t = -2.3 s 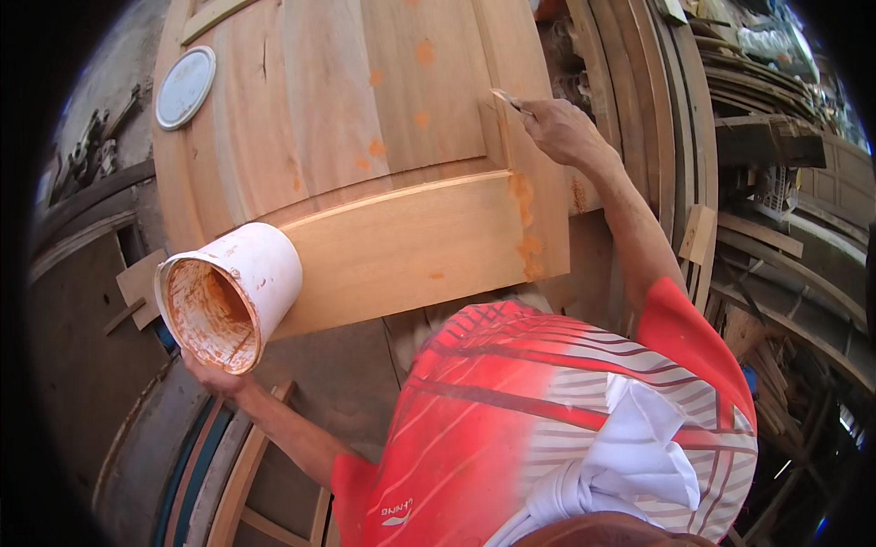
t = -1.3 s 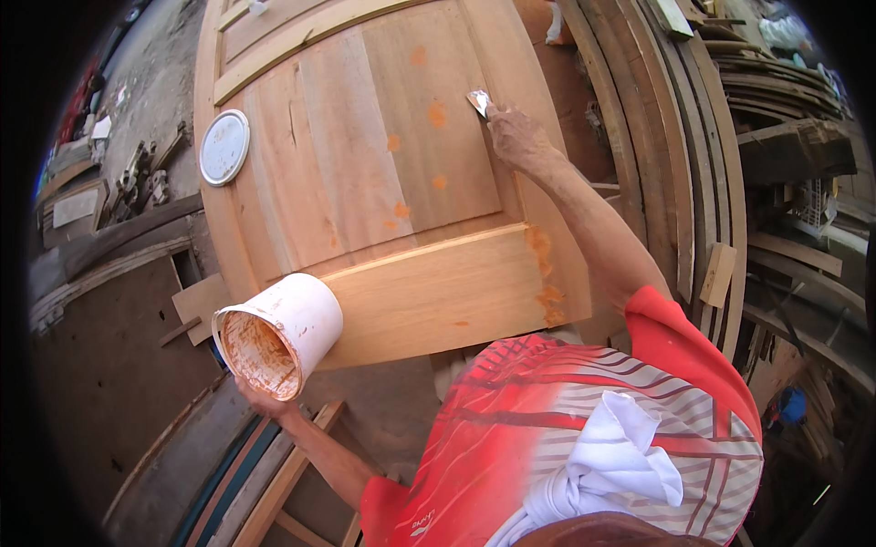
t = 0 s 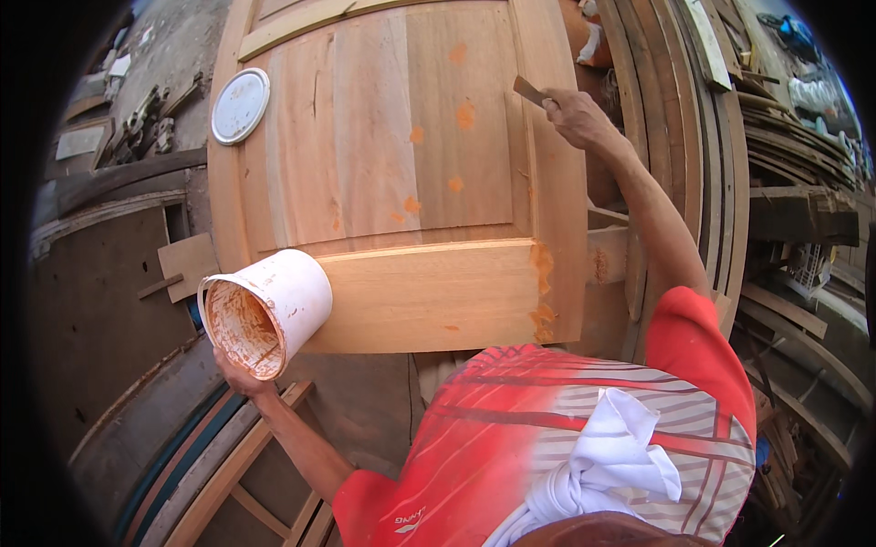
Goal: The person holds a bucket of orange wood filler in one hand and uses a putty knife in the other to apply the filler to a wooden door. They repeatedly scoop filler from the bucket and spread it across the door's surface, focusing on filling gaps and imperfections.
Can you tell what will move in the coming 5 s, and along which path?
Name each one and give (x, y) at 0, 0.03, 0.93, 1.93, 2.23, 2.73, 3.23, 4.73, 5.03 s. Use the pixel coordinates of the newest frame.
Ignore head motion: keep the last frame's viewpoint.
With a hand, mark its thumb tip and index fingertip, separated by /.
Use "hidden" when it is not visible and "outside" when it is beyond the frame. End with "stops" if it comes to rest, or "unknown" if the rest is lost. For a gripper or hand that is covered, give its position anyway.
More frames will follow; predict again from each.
white plastic bucket of orange filler: (266, 312) (265, 311) (267, 306) (277, 332) (269, 324) (272, 303) (278, 303) (278, 314) (280, 312)
putty knife with wooden handle: (538, 97) (540, 97) (531, 118) (343, 277) (290, 335) (306, 302) (364, 279) (532, 107) (534, 86)
left hand: (217, 350)/(223, 329) (216, 349)/(223, 328) (216, 340)/(226, 316) (245, 352)/(232, 320) (230, 347)/(231, 311) (226, 333)/(239, 313) (229, 340)/(236, 323) (265, 350)/(226, 347) (269, 347)/(229, 344)
right hand: (549, 102)/(545, 100) (548, 102)/(545, 100) (544, 132)/(537, 117) (317, 334)/(325, 325) (297, 337)/(311, 328) (314, 310)/(325, 293) (372, 285)/(386, 285) (554, 105)/(538, 99) (554, 85)/(538, 76)

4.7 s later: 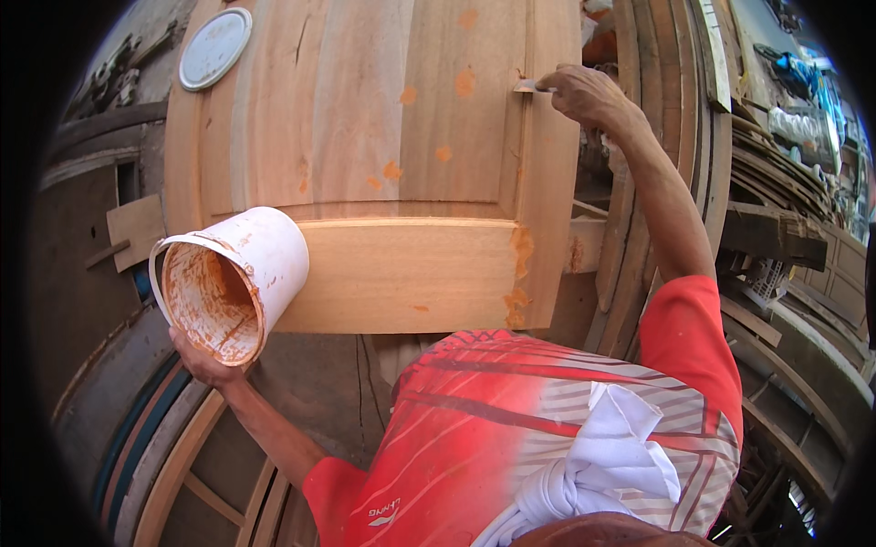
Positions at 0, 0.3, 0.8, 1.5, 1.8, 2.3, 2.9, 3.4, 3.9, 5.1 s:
putty knife with wooden handle: (537, 88) (544, 67) (531, 70) (556, 52) (553, 12) (537, 5) (538, 6) (535, 6) (538, 1) outside
left hand: (216, 328)/(174, 324) (221, 323)/(177, 320) (219, 327)/(174, 327) (228, 321)/(180, 329) (227, 327)/(177, 330) (233, 332)/(174, 333) (232, 339)/(176, 339) (243, 331)/(174, 335) (229, 342)/(177, 337) (242, 336)/(175, 341)
right hand: (561, 90)/(543, 81) (567, 71)/(549, 59) (559, 73)/(539, 64) (570, 52)/(557, 47) (571, 19)/(555, 9) (562, 9)/(539, 0) (564, 11)/(535, 2) (567, 14)/(540, 5) (567, 6)/outside (551, 5)/outside

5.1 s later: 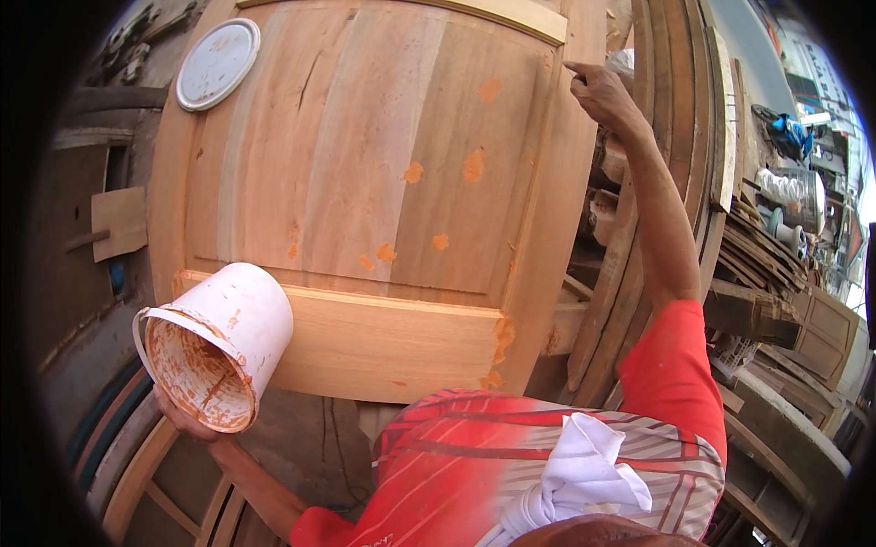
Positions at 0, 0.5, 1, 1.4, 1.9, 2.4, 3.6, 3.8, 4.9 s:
white plastic bucket of orange filler: (215, 346) (218, 344) (237, 350) (254, 349) (250, 352) (257, 355) (246, 344) (245, 342) (204, 305)
putty knife with wooden handle: (575, 71) (562, 62) (577, 79) (573, 67) (586, 81) (556, 48) (574, 75) (582, 84) (576, 294)
left hand: (222, 386)/(154, 381) (195, 394)/(159, 370) (209, 401)/(170, 388) (198, 408)/(173, 378) (206, 410)/(165, 385) (207, 397)/(167, 378) (201, 395)/(170, 369) (188, 393)/(168, 359) (146, 326)/(160, 297)
right hand: (577, 81)/(568, 64) (567, 69)/(561, 63) (579, 86)/(575, 84) (560, 58)/(564, 61) (576, 77)/(580, 83) (555, 51)/(555, 43) (560, 69)/(567, 76) (567, 73)/(573, 82) (580, 298)/(571, 276)

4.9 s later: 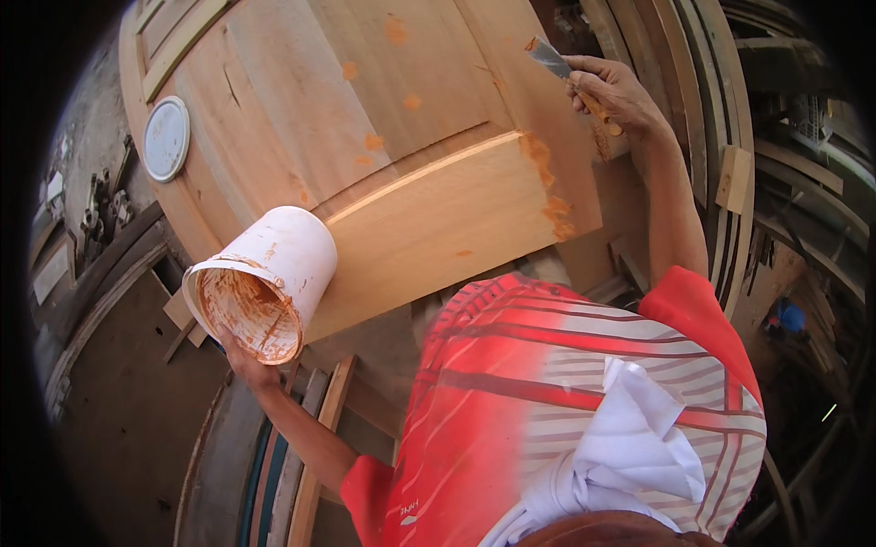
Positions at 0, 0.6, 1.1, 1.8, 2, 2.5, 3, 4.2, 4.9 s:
white plastic bucket of orange filler: (260, 284) (259, 272) (262, 274) (274, 280) (275, 290) (269, 304) (280, 297) (277, 285) (264, 294)
putty knife with wooden handle: (569, 77) (554, 132) (535, 155) (503, 141) (508, 134) (494, 146) (488, 134) (495, 146) (265, 306)
left hand: (217, 327)/(226, 303) (216, 316)/(225, 288) (219, 312)/(234, 282) (227, 319)/(242, 289) (234, 322)/(243, 287) (230, 320)/(236, 281) (230, 321)/(239, 283) (241, 314)/(243, 297) (231, 317)/(223, 295)
right hand: (572, 75)/(555, 63) (560, 138)/(548, 115) (529, 152)/(528, 127) (503, 121)/(505, 132) (507, 112)/(513, 125) (494, 127)/(512, 126) (491, 117)/(503, 128) (493, 126)/(487, 129) (283, 316)/(279, 296)

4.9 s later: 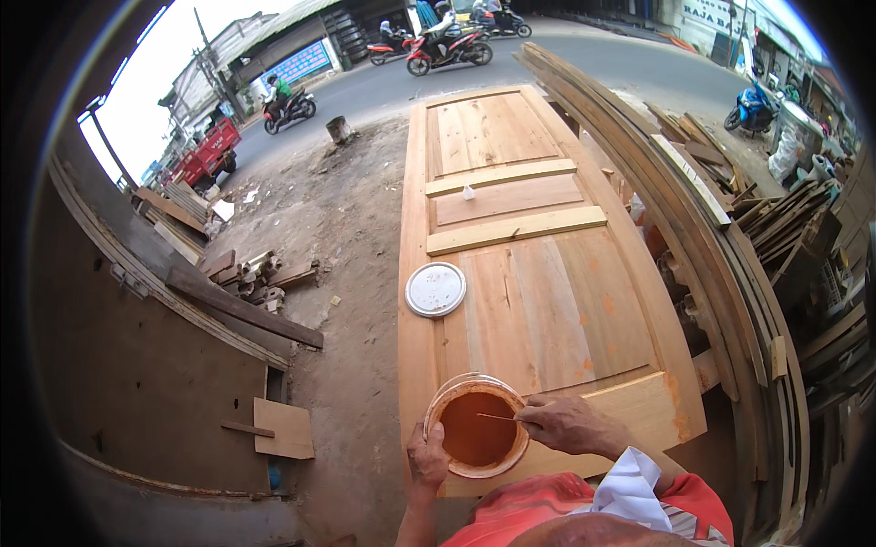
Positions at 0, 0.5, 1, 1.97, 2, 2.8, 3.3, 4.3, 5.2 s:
white plastic bucket of orange filler: (478, 428) (501, 438) (505, 435) (471, 420) (470, 420) (447, 435) (434, 471) (445, 476) (447, 478)
putty knife with wooden handle: (511, 418) (502, 429) (494, 438) (532, 426) (533, 428) (616, 379) (581, 273) (573, 263) (575, 253)
left hand: (436, 427)/(435, 411) (480, 439)/(477, 408) (473, 435)/(473, 406) (429, 416)/(436, 403) (428, 415)/(435, 402) (408, 393)/(397, 392) (393, 402)/(387, 408) (396, 397)/(392, 405) (397, 398)/(396, 409)
right hand: (527, 427)/(523, 418) (497, 458)/(490, 440) (495, 458)/(502, 450) (532, 430)/(543, 440) (535, 431)/(546, 441) (614, 367)/(606, 370) (588, 279)/(577, 272) (595, 261)/(577, 264) (592, 252)/(571, 251)

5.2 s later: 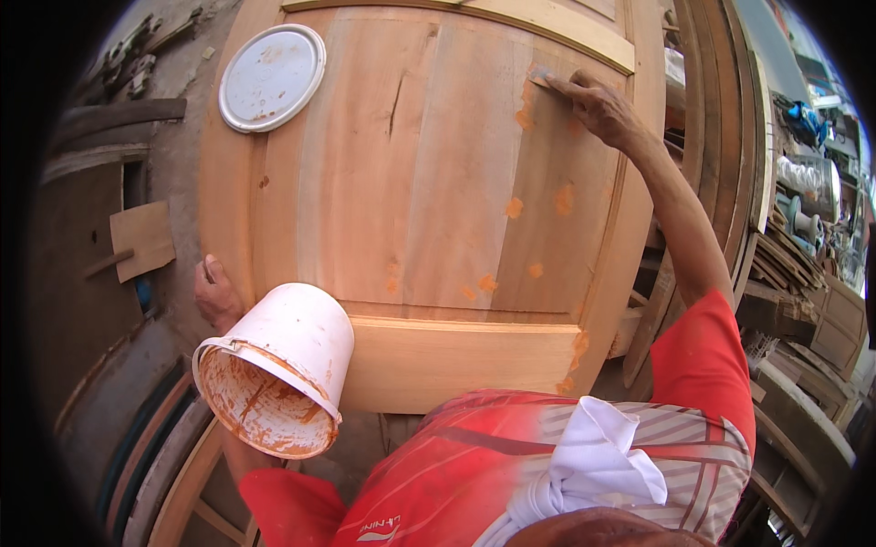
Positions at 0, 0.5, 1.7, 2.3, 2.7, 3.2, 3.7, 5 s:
white plastic bucket of orange filler: (275, 369) (274, 371) (279, 364) (285, 360) (288, 351) (291, 342) (281, 351) (279, 351)
putty knife with wooden handle: (549, 81) (547, 66) (544, 56) (565, 84) (560, 117) (545, 193) (544, 183) (552, 181)
left hand: (209, 255)/(213, 263) (209, 256)/(213, 264) (211, 251)/(213, 257) (212, 248)/(213, 254) (215, 241)/(214, 246) (215, 235)/(213, 240) (212, 240)/(210, 244) (211, 241)/(209, 245)
right hand: (577, 96)/(545, 74) (575, 84)/(544, 61) (560, 76)/(543, 54) (550, 79)/(549, 70) (545, 112)/(558, 117) (548, 199)/(537, 181) (540, 179)/(568, 188) (534, 181)/(576, 182)

